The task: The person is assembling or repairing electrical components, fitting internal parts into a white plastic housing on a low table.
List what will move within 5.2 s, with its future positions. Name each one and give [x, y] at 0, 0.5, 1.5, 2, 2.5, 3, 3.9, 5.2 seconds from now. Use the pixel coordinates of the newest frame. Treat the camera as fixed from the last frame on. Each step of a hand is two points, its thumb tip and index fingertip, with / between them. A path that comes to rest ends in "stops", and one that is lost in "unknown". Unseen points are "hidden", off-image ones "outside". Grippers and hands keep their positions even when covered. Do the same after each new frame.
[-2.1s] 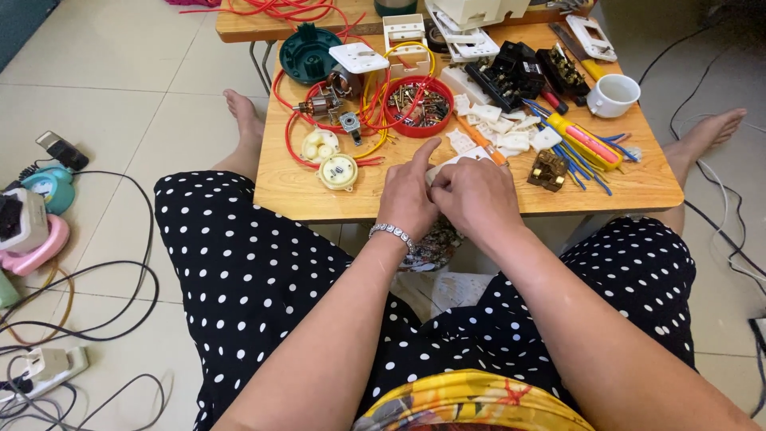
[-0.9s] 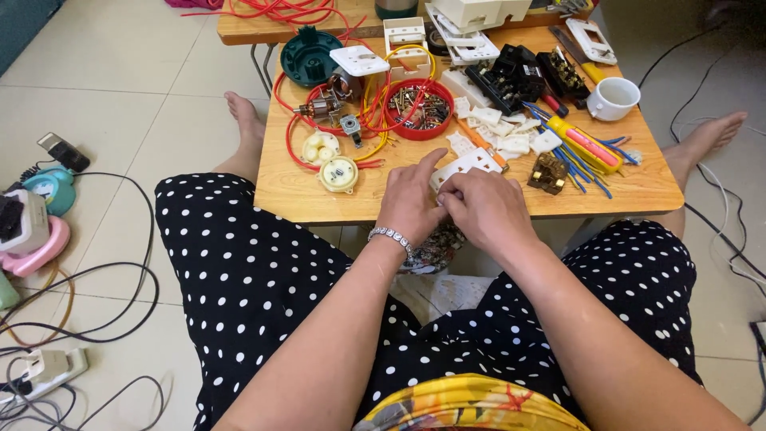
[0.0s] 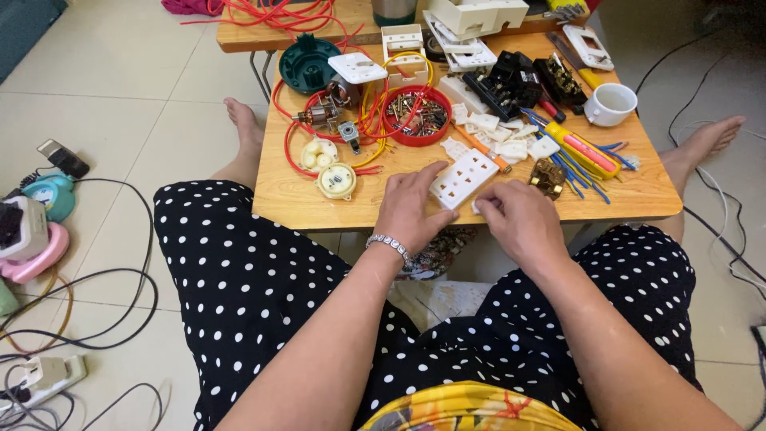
white plastic socket housing: [463, 178] [464, 178] [460, 178] [460, 178] [458, 164] [464, 167] [460, 164] [441, 177]
left hand: [453, 218]/[444, 162] [454, 217]/[445, 167] [451, 218]/[450, 179] [455, 221]/[454, 181] [450, 194]/[444, 166] [445, 193]/[444, 172] [441, 194]/[438, 173] [439, 194]/[435, 181]
right hand: [483, 206]/[481, 206] [467, 192]/[471, 191] [461, 203]/[464, 202] [465, 198]/[467, 195] [466, 183]/[467, 179] [463, 186]/[464, 181] [450, 178]/[452, 174] [437, 171]/[440, 168]

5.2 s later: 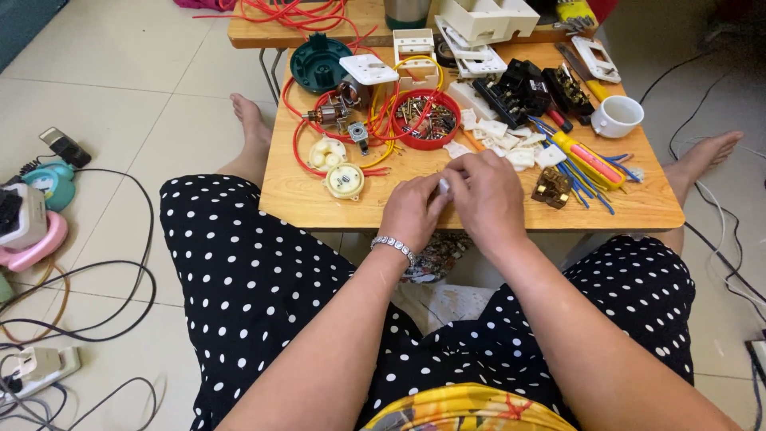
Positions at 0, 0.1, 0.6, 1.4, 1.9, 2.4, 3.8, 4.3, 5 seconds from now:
white plastic socket housing: [450, 181] [456, 176] [464, 175] [465, 181] [449, 191] [442, 187] [440, 224] stops
small white wad: hidden hidden hidden [478, 155] [444, 170] hidden hidden hidden [446, 186]
left hand: [447, 198]/[443, 185] [447, 197]/[445, 176] [456, 197]/[454, 170] [464, 196]/[451, 166] [467, 217]/[442, 171] [459, 210]/[441, 167] [466, 200]/[441, 169] [467, 202]/[440, 172] [467, 206]/[441, 175]
right hand: [446, 175]/[450, 172] [463, 170]/[466, 167] [476, 168]/[479, 166] [481, 161]/[484, 156] [449, 176]/[451, 170] [444, 177]/[444, 170] [449, 181]/[452, 185] stops

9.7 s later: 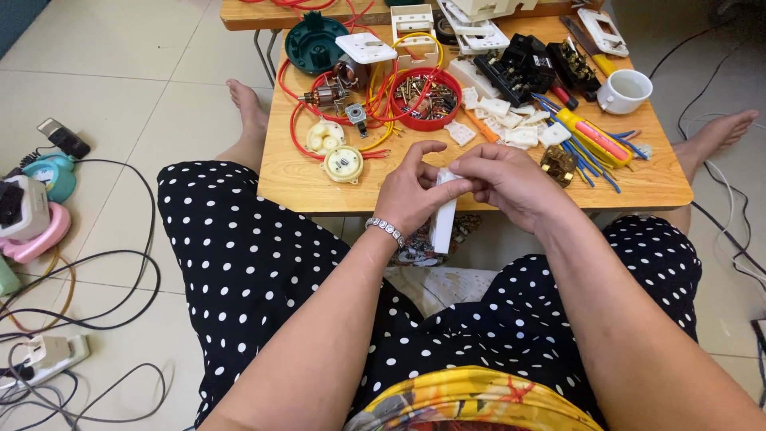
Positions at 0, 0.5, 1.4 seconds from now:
right hand: [453, 168]/[455, 167] [447, 168]/[450, 168] [441, 181]/[445, 176]

